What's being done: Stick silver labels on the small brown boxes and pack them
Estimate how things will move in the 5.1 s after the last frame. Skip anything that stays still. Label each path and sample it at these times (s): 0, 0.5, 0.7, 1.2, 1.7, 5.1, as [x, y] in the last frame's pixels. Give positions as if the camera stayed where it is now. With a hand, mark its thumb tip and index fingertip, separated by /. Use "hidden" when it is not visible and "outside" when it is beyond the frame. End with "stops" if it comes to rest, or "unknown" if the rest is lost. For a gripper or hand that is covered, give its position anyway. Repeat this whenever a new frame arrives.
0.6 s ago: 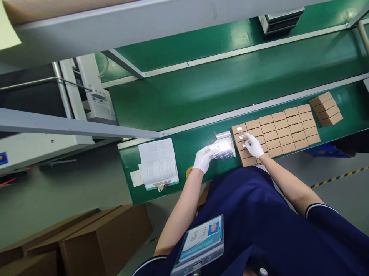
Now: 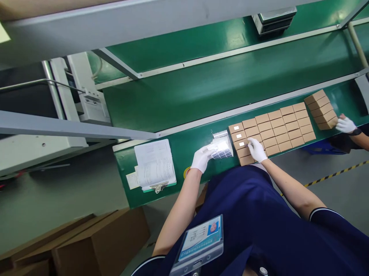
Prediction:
left hand: [217, 150]/[214, 145] [218, 151]/[215, 146] [217, 151]/[215, 146] [217, 151]/[215, 146] [218, 151]/[215, 146] [224, 139]/[214, 134]
right hand: [248, 144]/[247, 139] [243, 149]/[244, 146] [243, 150]/[243, 146] [242, 150]/[243, 147] [250, 151]/[252, 147] unknown

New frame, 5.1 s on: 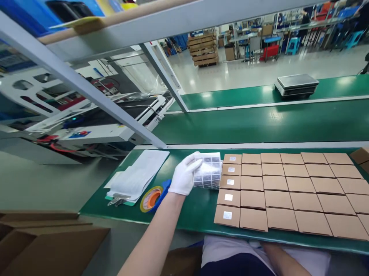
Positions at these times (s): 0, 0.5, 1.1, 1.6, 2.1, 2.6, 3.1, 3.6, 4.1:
strip of silver labels: [208, 170] [194, 190] [193, 194] [195, 195] [198, 197] [198, 193] [195, 193] [190, 195] [205, 185]
left hand: [203, 161]/[198, 154] [183, 183]/[182, 171] [185, 190]/[189, 174] [195, 191]/[196, 190] [197, 191]/[199, 191] [198, 184]/[202, 186] [197, 184]/[201, 192] [197, 196]/[205, 189] [203, 177]/[208, 174]

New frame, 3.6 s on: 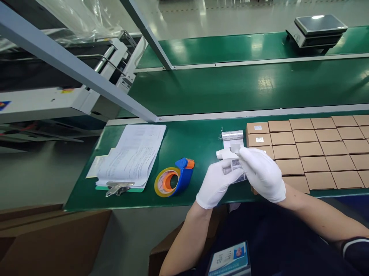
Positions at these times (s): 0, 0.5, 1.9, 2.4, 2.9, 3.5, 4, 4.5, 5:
strip of silver labels: [238, 169] [240, 157] hidden hidden [231, 157] [230, 157] [239, 158] [237, 169] [238, 172]
small silver label: hidden [291, 128] [283, 135] [279, 138] [283, 138] stops
small silver label: hidden hidden hidden hidden [289, 146] [283, 152] stops
left hand: [246, 168]/[247, 160] [237, 148]/[237, 145] unknown
right hand: [244, 163]/[240, 150] [296, 125]/[295, 108] [288, 131]/[283, 125] [285, 133]/[279, 126] [294, 145]/[294, 150] [288, 150]/[296, 151] [247, 152]/[241, 144] [240, 167]/[238, 164] [243, 166]/[247, 166]

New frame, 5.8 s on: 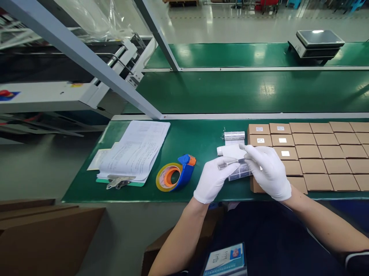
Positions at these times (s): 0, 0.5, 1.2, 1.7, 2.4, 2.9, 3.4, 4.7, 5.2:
strip of silver labels: [238, 168] [235, 167] [235, 166] [237, 158] [239, 156] [238, 157] [239, 160] hidden hidden
small silver label: hidden hidden hidden [279, 159] [289, 168] stops
small silver label: [242, 146] [233, 148] [264, 143] [283, 140] [293, 147] [302, 145] [296, 165] [325, 179] [319, 180]
left hand: [240, 163]/[240, 160] [239, 166]/[241, 162] [246, 168]/[246, 158] [241, 156]/[241, 147] [236, 150]/[229, 145] [236, 152]/[230, 146] [238, 157]/[230, 147] unknown
right hand: [251, 159]/[243, 145] [243, 163]/[246, 143] [243, 163]/[234, 149] [282, 156]/[283, 137] [298, 163]/[295, 146] [301, 162]/[302, 145] [303, 182]/[297, 168] [332, 177]/[330, 183] [325, 179]/[325, 184]

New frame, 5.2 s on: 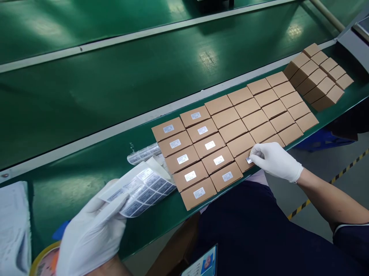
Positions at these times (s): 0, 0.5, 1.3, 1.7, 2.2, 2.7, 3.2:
strip of silver labels: hidden hidden [120, 226] [125, 228] [136, 221] [135, 217] [116, 229]
right hand: [251, 158]/[253, 163] [260, 149]/[270, 151] [121, 225]/[127, 219] [131, 220]/[141, 219] [140, 208]/[146, 203] [154, 195]/[145, 198] [133, 206]/[76, 214]

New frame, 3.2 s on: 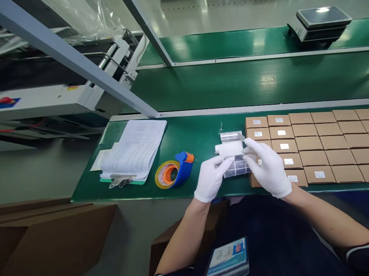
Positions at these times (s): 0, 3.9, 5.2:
right hand: [249, 156]/[243, 142] [309, 124]/[309, 128] unknown

